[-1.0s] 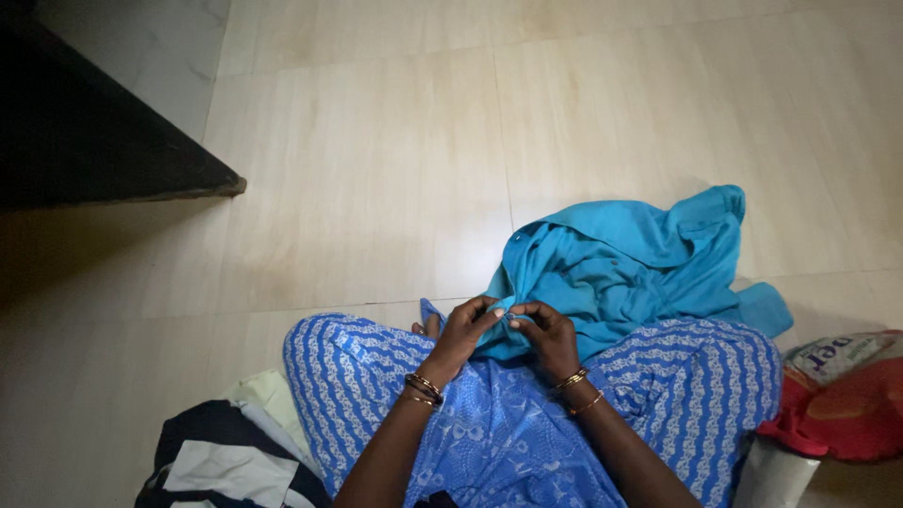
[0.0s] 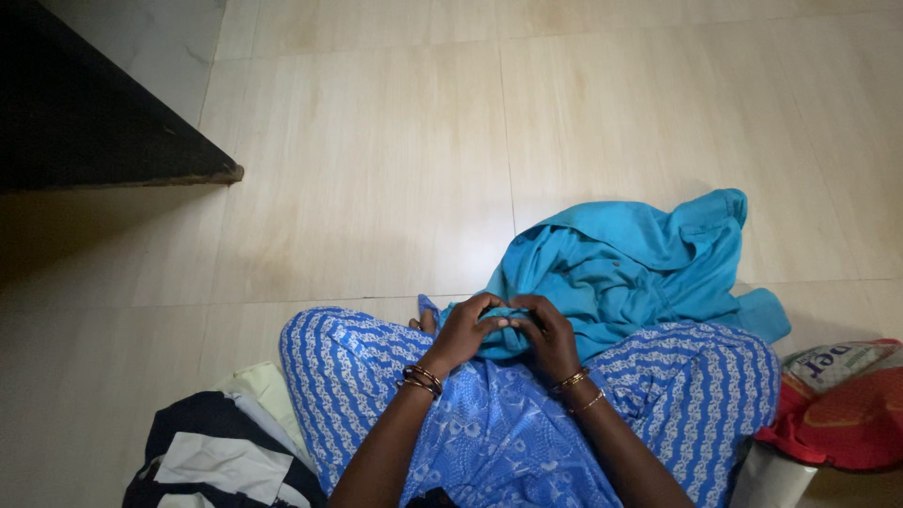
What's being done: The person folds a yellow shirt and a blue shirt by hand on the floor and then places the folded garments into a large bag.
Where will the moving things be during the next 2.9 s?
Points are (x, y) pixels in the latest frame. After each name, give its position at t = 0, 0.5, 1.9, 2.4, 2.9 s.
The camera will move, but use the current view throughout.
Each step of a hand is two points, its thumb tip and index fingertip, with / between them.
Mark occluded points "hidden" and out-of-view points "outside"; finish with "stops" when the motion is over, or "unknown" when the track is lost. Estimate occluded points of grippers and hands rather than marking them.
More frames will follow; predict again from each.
left hand: (507, 321)/(505, 308) (500, 316)/(497, 306) (491, 308)/(491, 301) (486, 308)/(492, 298) (466, 299)/(462, 280)
right hand: (517, 322)/(516, 305) (511, 321)/(517, 310) (505, 339)/(496, 308) (508, 321)/(515, 292) (501, 324)/(516, 314)

